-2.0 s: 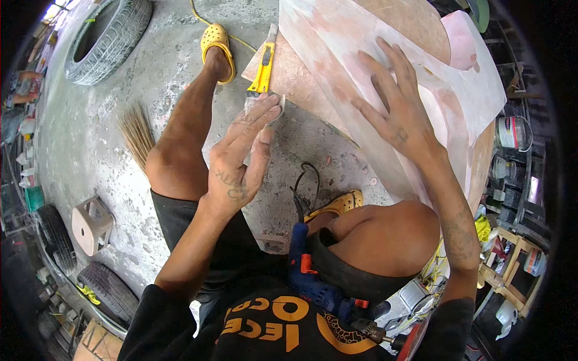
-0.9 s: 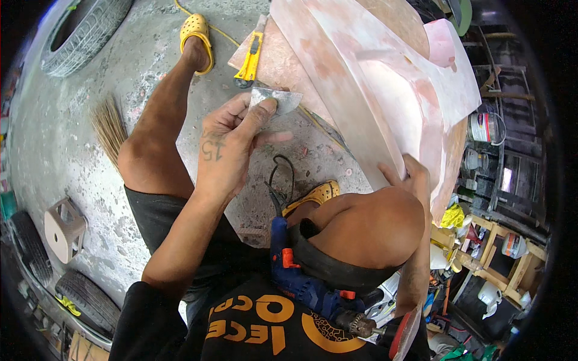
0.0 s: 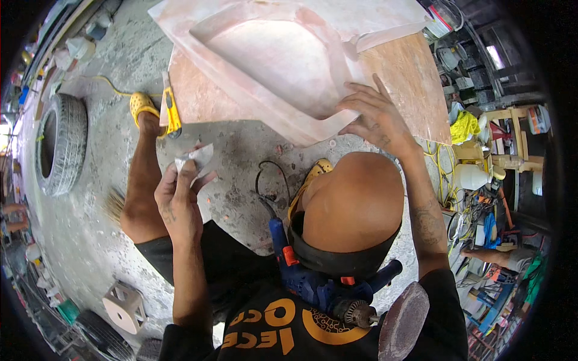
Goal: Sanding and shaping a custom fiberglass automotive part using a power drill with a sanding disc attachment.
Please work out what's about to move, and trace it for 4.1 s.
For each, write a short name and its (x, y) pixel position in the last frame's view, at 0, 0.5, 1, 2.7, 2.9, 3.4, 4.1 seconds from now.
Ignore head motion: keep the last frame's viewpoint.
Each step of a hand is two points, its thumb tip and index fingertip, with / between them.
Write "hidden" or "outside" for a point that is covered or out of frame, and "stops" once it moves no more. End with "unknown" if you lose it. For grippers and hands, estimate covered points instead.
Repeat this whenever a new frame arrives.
blue power drill with sanding disc: (321, 289) (321, 289) (321, 289) (306, 277) (308, 271) (296, 273) (201, 244)
pink-white fiberglass body panel: (303, 50) (299, 28) (301, 18) (303, 50) (314, 49) stops
small piece of sandpaper: (196, 160) (199, 169) (224, 85) (222, 221) (222, 221) (222, 221) hidden
left hand: (187, 164)/(194, 152) (190, 174)/(197, 163) (224, 96)/(226, 89) (281, 281)/(270, 236) (303, 302)/(294, 248) (307, 292)/(281, 249) (234, 279)/(216, 265)
right hand: (346, 133)/(339, 106) (274, 106)/(275, 77) (344, 33)/(346, 1) (402, 63)/(401, 40) (438, 197)/(416, 139) (346, 308)/(361, 269) (241, 229)/(239, 193)

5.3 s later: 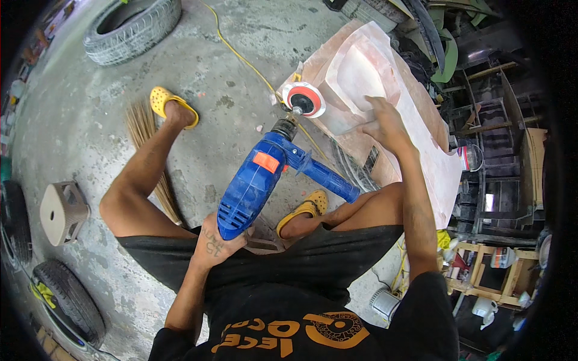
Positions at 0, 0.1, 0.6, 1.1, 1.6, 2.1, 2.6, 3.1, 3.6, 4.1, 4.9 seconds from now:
blue power drill with sanding disc: (260, 173) (267, 173) (275, 163) (281, 165) (283, 165) stops
pink-white fiberglass body panel: (390, 101) (390, 116) stops
left hand: (249, 231)/(245, 221) (251, 229)/(247, 218) (267, 212)/(257, 201) (275, 212)/(264, 202) (278, 210)/(266, 198) (280, 212)/(267, 199) (281, 212)/(267, 203) (278, 212)/(266, 205) (278, 214)/(265, 201) stops
right hand: (357, 130)/(363, 104) (354, 151)/(361, 132) (320, 174)/(327, 169) (327, 173)/(334, 168) (331, 172)/(337, 167) (333, 173)/(341, 168) stops

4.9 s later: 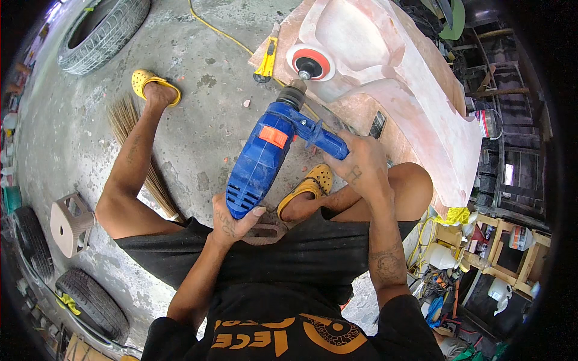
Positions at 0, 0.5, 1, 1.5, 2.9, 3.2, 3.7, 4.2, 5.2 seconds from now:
blue power drill with sanding disc: (266, 151) (267, 152) (266, 151) (260, 150) (263, 148) (267, 150) (275, 155) (282, 157) (294, 166)
left hand: (264, 208)/(253, 190) (264, 208)/(253, 195) (265, 208)/(254, 194) (259, 203)/(253, 193) (260, 202)/(250, 185) (264, 204)/(254, 189) (269, 208)/(261, 194) (272, 213)/(263, 198) (287, 222)/(276, 203)
right hand: (327, 152)/(337, 146) (328, 154)/(338, 147) (328, 153)/(337, 145) (322, 152)/(330, 143) (322, 150)/(329, 141) (324, 153)/(332, 144) (330, 156)/(341, 153) (334, 160)/(344, 154) (347, 167)/(357, 163)

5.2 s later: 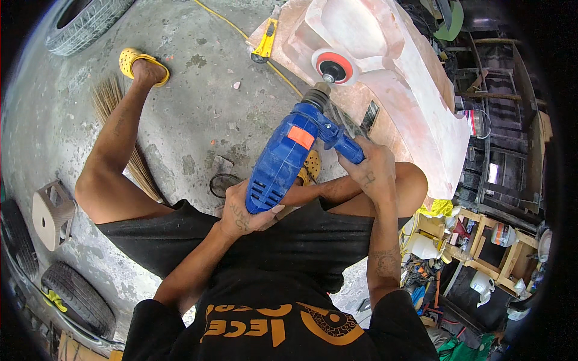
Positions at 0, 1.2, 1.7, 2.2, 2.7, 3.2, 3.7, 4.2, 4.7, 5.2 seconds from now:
blue power drill with sanding disc: (289, 150) (280, 142) (283, 143) (277, 140) (292, 150) (280, 144) (289, 147) (293, 149) (289, 141) (282, 139)

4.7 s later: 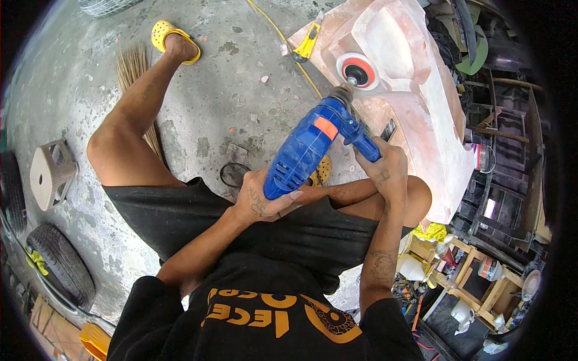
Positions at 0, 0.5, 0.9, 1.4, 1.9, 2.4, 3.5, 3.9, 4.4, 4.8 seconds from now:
blue power drill with sanding disc: (312, 141) (306, 138) (211, 90) (199, 92) (188, 90) (195, 94) (237, 121) (245, 135) (263, 136) (270, 135)
pink-white fiberglass body panel: (417, 90) (417, 90) (417, 90) (417, 90) (417, 90) (417, 87) (400, 91) stops
yellow utility knife: (308, 42) (308, 42) (308, 42) (306, 35) (475, 162) (467, 158) (445, 149) stops
left hand: (297, 195)/(287, 178) (294, 192)/(289, 178) (234, 149)/(232, 132) (221, 147)/(215, 123) (213, 142)/(203, 117) (221, 144)/(217, 128) (222, 182)/(226, 170) (230, 184)/(223, 174) (247, 187)/(240, 171) (254, 186)/(245, 169)
right hand: (359, 150)/(367, 149) (359, 143)/(366, 139) (331, 66)/(333, 66) (302, 62)/(317, 47) (471, 178)/(472, 180) (432, 117)/(444, 104) (337, 94)/(356, 69) (289, 144)/(304, 135) (307, 145)/(315, 137) (314, 144)/(320, 132)

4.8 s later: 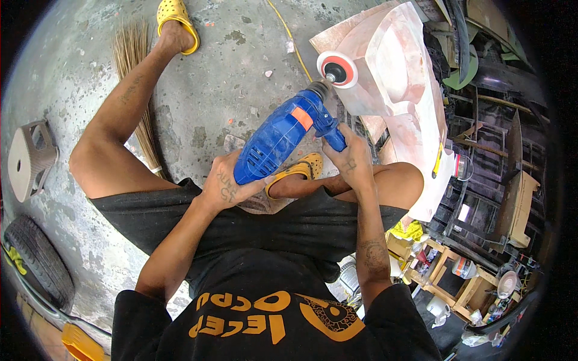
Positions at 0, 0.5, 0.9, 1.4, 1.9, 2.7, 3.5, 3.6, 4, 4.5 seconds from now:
blue power drill with sanding disc: (285, 131) (290, 135) (299, 145) (299, 147) (301, 150) (301, 152) (302, 155) (300, 153) (304, 156) (305, 157)
left hand: (268, 181)/(257, 163) (274, 184)/(260, 166) (279, 194)/(266, 172) (279, 196)/(266, 174) (280, 198)/(268, 175) (280, 200)/(268, 176) (278, 203)/(267, 177) (277, 201)/(266, 176) (281, 205)/(268, 177) (282, 207)/(268, 177)
right hand: (325, 144)/(331, 133) (328, 145)/(335, 137) (333, 155)/(340, 146) (331, 155)/(338, 144) (332, 158)/(340, 149) (334, 160)/(338, 148) (334, 162)/(340, 153) (332, 160)/(338, 150) (335, 164)/(342, 155) (337, 165)/(343, 158)

